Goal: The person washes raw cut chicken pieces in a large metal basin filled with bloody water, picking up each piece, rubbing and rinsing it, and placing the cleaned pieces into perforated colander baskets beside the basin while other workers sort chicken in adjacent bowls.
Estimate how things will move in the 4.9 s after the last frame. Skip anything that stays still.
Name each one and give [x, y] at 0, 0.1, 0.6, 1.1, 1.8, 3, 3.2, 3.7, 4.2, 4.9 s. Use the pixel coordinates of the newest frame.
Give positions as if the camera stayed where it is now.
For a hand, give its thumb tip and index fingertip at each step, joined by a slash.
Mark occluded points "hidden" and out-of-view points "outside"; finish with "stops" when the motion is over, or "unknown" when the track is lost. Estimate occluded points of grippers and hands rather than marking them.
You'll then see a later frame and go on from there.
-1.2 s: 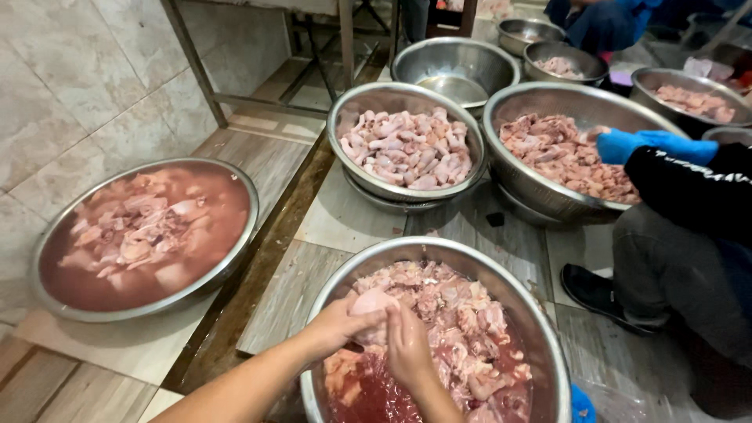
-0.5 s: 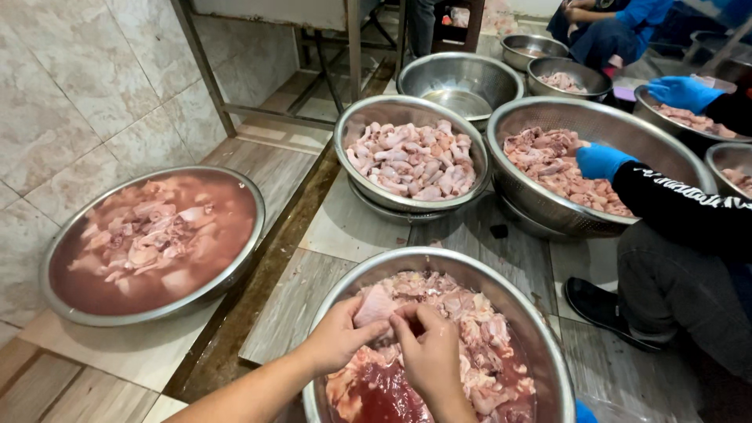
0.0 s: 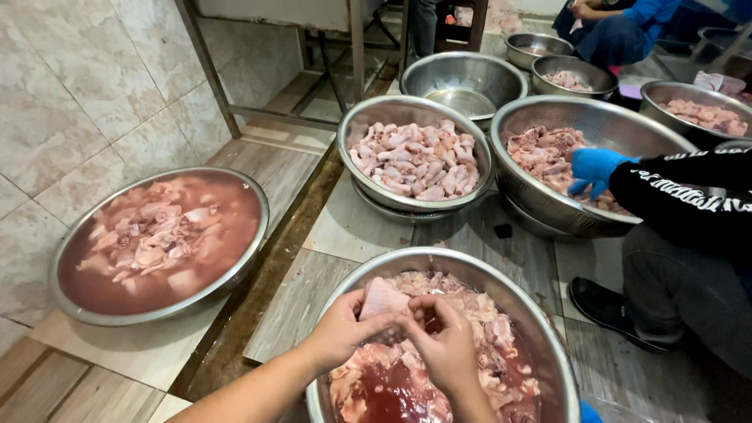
raw chicken piece with pale skin: [383, 303] [382, 303] [382, 317] [374, 302] [399, 321] [389, 325] [386, 322] [384, 340] [389, 332] [320, 298]
left hand: [390, 318]/[393, 304] [393, 321]/[395, 305] [389, 326]/[381, 317] [370, 297]/[380, 290] [385, 322]/[383, 316] [382, 331]/[384, 316] [385, 331]/[372, 339] [390, 335]/[387, 359] [370, 324]/[364, 340] [311, 275]/[319, 289]
right hand: [411, 317]/[414, 313] [403, 319]/[410, 314] [391, 327]/[393, 326] [436, 321]/[436, 305] [426, 315]/[415, 308] [385, 329]/[389, 323] [394, 320]/[392, 312] [392, 327]/[399, 291] [414, 313]/[409, 300] [548, 314]/[546, 302]

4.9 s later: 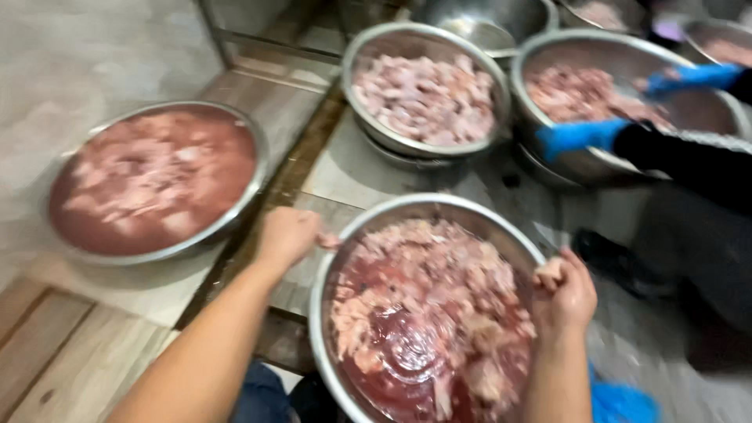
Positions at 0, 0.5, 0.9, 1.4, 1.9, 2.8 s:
raw chicken piece with pale skin: [325, 240] [349, 290] [365, 298] [357, 337] [392, 336] [470, 333]
left hand: [316, 216]/[325, 231] [343, 264]/[336, 274] [371, 283]/[360, 293] [377, 291]/[377, 302] [434, 295]/[429, 305] [472, 320]/[486, 308]
right hand: [559, 263]/[558, 251] outside [585, 336]/[585, 336] [409, 351]/[402, 360] [423, 311]/[431, 298] [531, 329]/[534, 299]

